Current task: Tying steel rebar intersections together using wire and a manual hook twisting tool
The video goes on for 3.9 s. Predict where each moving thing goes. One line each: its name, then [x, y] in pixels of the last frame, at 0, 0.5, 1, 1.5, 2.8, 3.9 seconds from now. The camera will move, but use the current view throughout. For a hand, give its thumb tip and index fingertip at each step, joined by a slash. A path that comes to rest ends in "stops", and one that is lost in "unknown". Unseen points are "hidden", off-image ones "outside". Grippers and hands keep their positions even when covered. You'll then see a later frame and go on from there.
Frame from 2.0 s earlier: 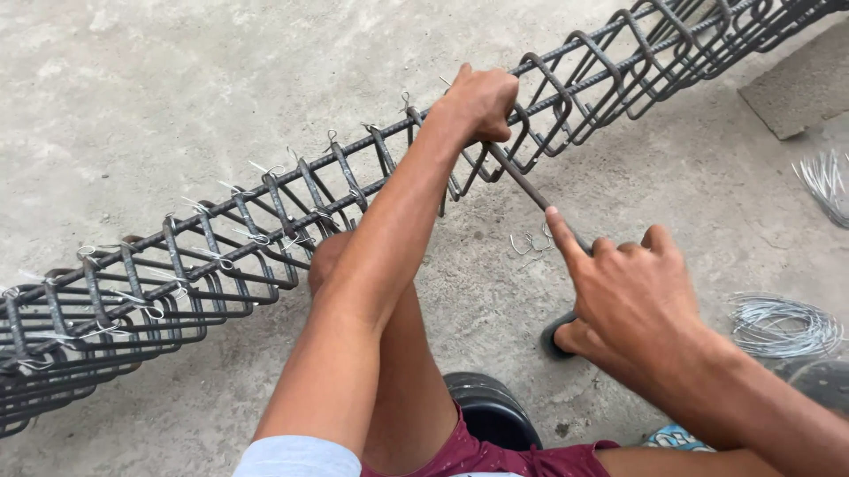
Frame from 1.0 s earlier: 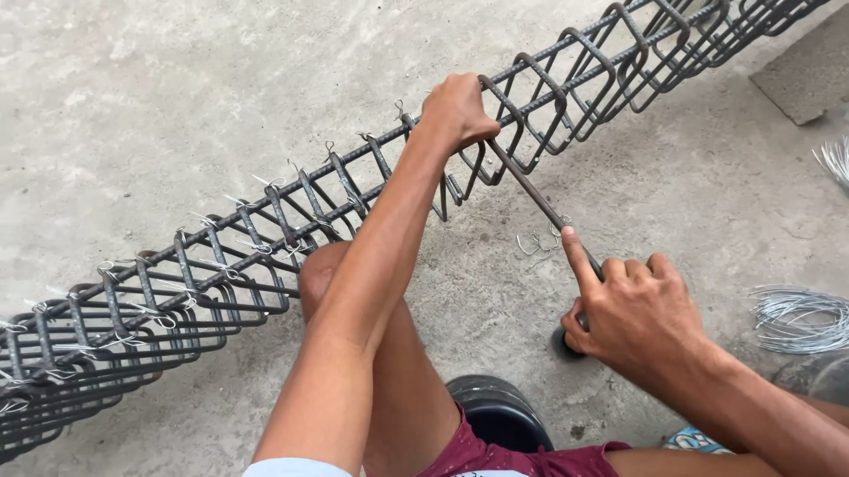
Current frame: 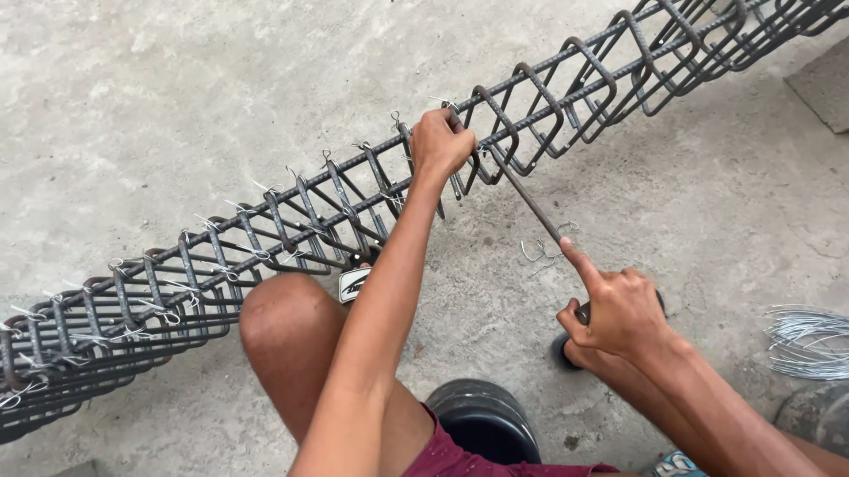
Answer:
steel T-handle hook twisting tool: [548, 225] [547, 230] [576, 193] [568, 148] [491, 137] [468, 146]
left hand: [463, 138]/[465, 139] [465, 143]/[463, 135] [457, 152]/[447, 165] [474, 158]/[454, 161] [432, 127]/[422, 126] [445, 153]/[432, 137]
right hand: [576, 308]/[566, 241] [573, 312]/[560, 248] [636, 243]/[597, 202] [629, 191]/[583, 160] [528, 181]/[510, 154] [505, 209]/[490, 196]

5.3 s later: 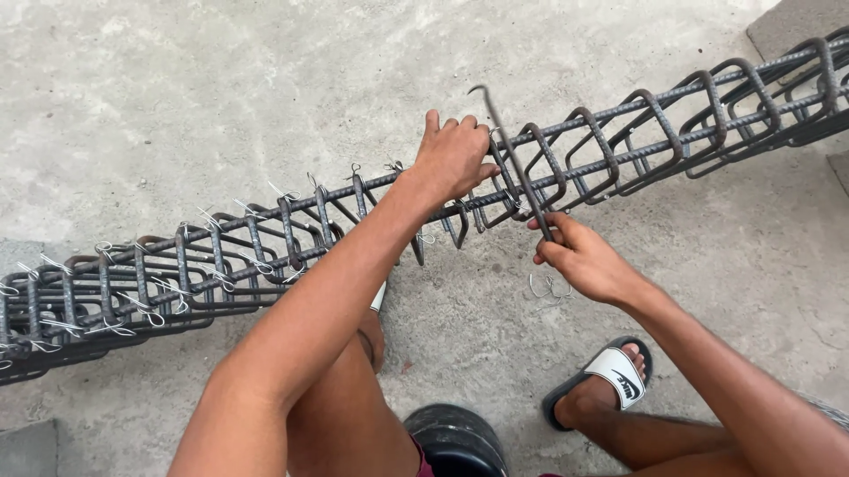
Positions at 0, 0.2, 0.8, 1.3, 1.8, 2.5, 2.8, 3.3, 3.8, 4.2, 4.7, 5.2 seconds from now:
steel T-handle hook twisting tool: [517, 168] [543, 147] [624, 155] [635, 213] [610, 196] [556, 168] [619, 116] [602, 132] [607, 147] [623, 132] stops
short bent piece of silver tie wire: [568, 278] [568, 278] [568, 278] [568, 278] [568, 278] [568, 278] [568, 278] [538, 285] [558, 291] [585, 299] [665, 322] [646, 357]
left hand: [492, 169]/[477, 141] [490, 164]/[478, 141] [555, 268]/[546, 254] [517, 339]/[514, 343] [511, 309]/[518, 296] [541, 295]/[541, 289] [542, 302]/[537, 304] [542, 307]/[544, 293] [551, 299]/[550, 295] [616, 285]/[595, 293] [654, 284]/[605, 320] [629, 343]/[560, 348]
right hand: [546, 253]/[531, 233] [561, 238]/[551, 215] [603, 214]/[621, 199] [612, 273]/[612, 249] [615, 295]/[605, 270] [591, 282]/[591, 255] [617, 240]/[640, 210] [583, 221]/[608, 187] [575, 188]/[605, 159] [642, 233]/[624, 243] [696, 316]/[677, 360] [640, 357]/[645, 395]

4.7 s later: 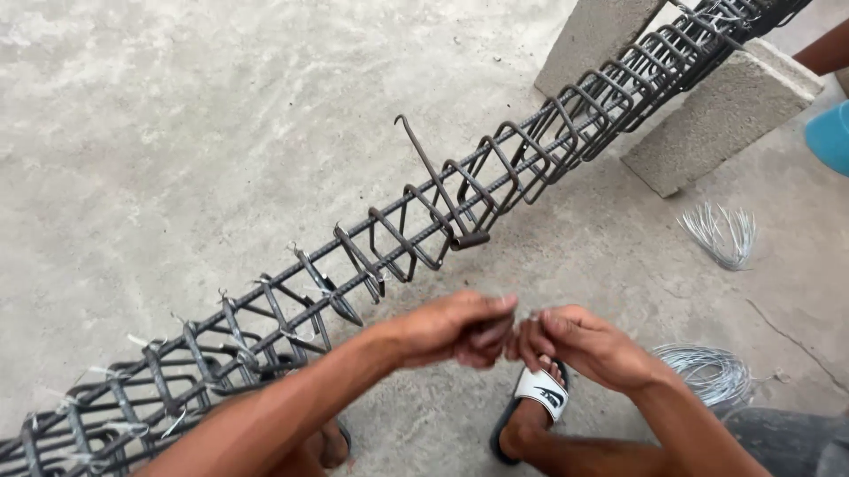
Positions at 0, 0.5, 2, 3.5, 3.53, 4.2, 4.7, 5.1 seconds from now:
short bent piece of silver tie wire: [520, 321] [518, 358] [453, 309] [483, 314] [481, 314] [473, 266] [463, 281] [469, 279]
left hand: [507, 291]/[484, 336] [511, 348]/[461, 376] [441, 306]/[427, 333] [493, 324]/[454, 344] [492, 324]/[453, 346] [451, 247]/[436, 292] [458, 248]/[423, 294] [474, 248]/[447, 301]
right hand: [547, 305]/[551, 346] [524, 356]/[542, 387] [495, 312]/[479, 316] [496, 320]/[506, 346] [495, 321]/[506, 346] [510, 282]/[505, 278] [492, 304]/[491, 305] [478, 291]/[489, 310]

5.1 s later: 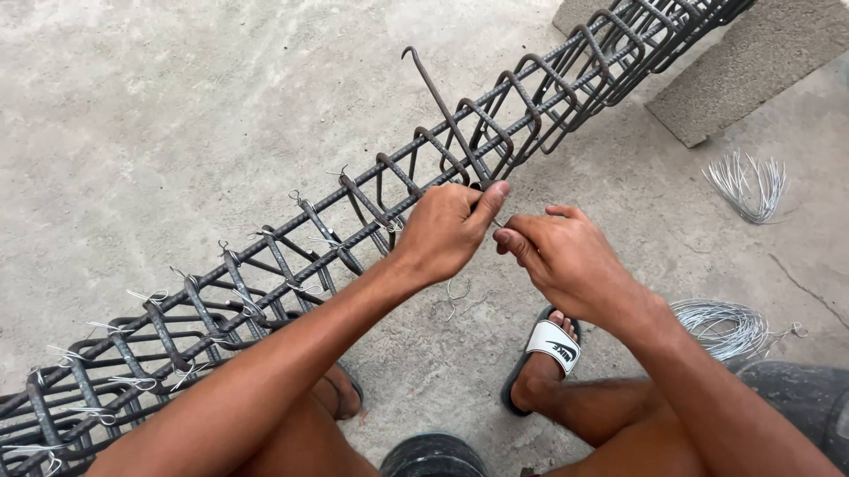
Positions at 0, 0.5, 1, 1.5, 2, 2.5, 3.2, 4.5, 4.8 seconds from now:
short bent piece of silver tie wire: [496, 223] [517, 223] [484, 213] [502, 235] [521, 258] [520, 249] [522, 229] [525, 246] [528, 238]
left hand: [503, 186]/[472, 243] [525, 207]/[507, 252] [475, 183]/[454, 223] [525, 218]/[487, 234] [521, 229]/[486, 255] [516, 226]/[487, 261] [515, 213]/[492, 255] [519, 241]/[478, 276] [520, 237]/[500, 262]
right hand: [506, 234]/[516, 257] [517, 231]/[526, 265] [511, 232]/[515, 254] [525, 252]/[547, 292] [528, 265]/[554, 309] [533, 261]/[551, 283] [537, 213]/[544, 217] [536, 256]/[531, 246] [546, 244]/[535, 247]

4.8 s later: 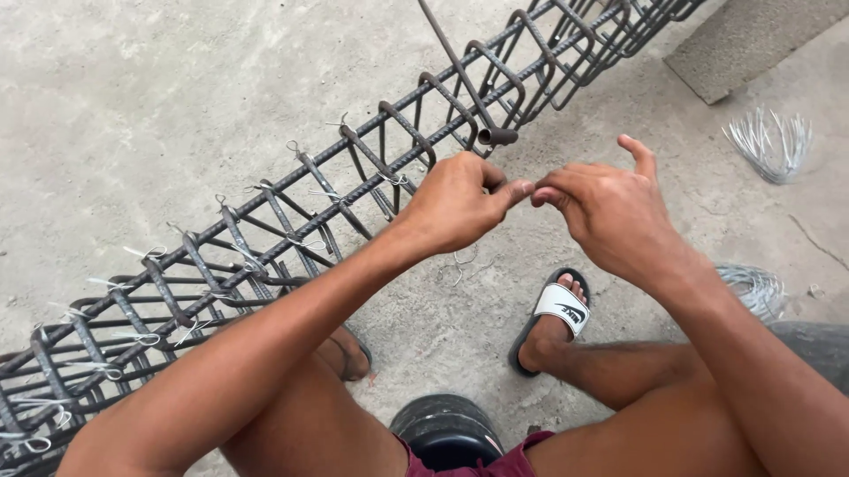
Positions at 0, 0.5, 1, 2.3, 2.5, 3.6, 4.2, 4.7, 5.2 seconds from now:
short bent piece of silver tie wire: [533, 191] [519, 191] [502, 194] hidden hidden [497, 189] [503, 184] [505, 194] [496, 195]
left hand: [524, 188]/[504, 217] [514, 187]/[495, 223] [497, 176]/[494, 222] [511, 204]/[478, 228] [508, 220]/[479, 242] [497, 158]/[452, 198] [500, 166]/[453, 200] [503, 181]/[451, 206] [492, 177]/[448, 208]
right hand: [551, 198]/[540, 202] [520, 190]/[529, 184] [513, 191]/[526, 191] [527, 232]/[520, 238] [525, 240]/[522, 252] [522, 211]/[518, 216] [524, 198]/[529, 222] [520, 206]/[538, 231] [513, 205]/[523, 227]

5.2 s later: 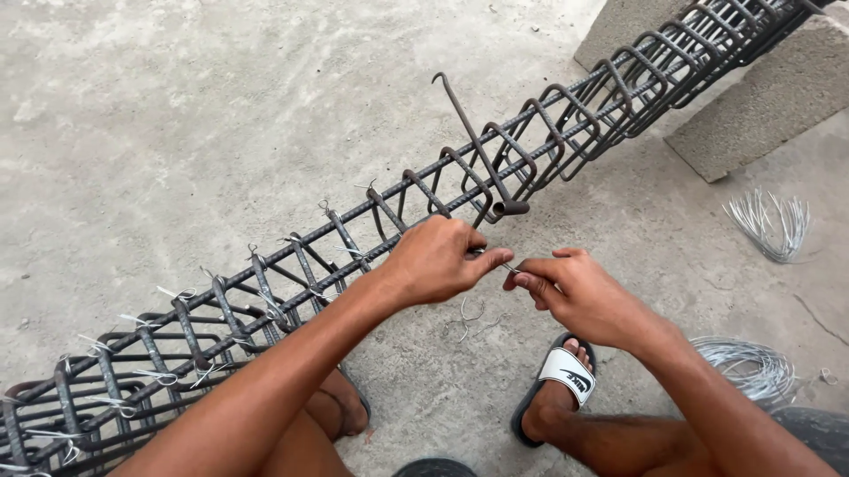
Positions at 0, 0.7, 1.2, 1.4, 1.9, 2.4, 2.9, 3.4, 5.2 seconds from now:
steel T-handle hook twisting tool: [475, 139] [473, 132] [467, 142] [471, 153] [456, 170] [456, 170] [456, 170] [473, 158] [346, 314]
short bent piece of silver tie wire: [507, 266] [338, 161] [345, 161] [343, 152] [469, 257] [532, 327] [557, 373] hidden hidden
left hand: [504, 251]/[461, 279] [331, 174]/[333, 189] [327, 174]/[334, 187] [323, 168]/[330, 187] [461, 259]/[461, 284] [496, 352]/[499, 359] [530, 409]/[536, 379] [551, 405]/[548, 392] outside
right hand: [523, 275]/[532, 296] [483, 186]/[501, 163] [490, 187]/[493, 169] [493, 185]/[496, 165] [486, 259]/[486, 264] [557, 332]/[553, 334] [516, 210]/[524, 185] [512, 198]/[514, 181] [382, 368]/[377, 335]

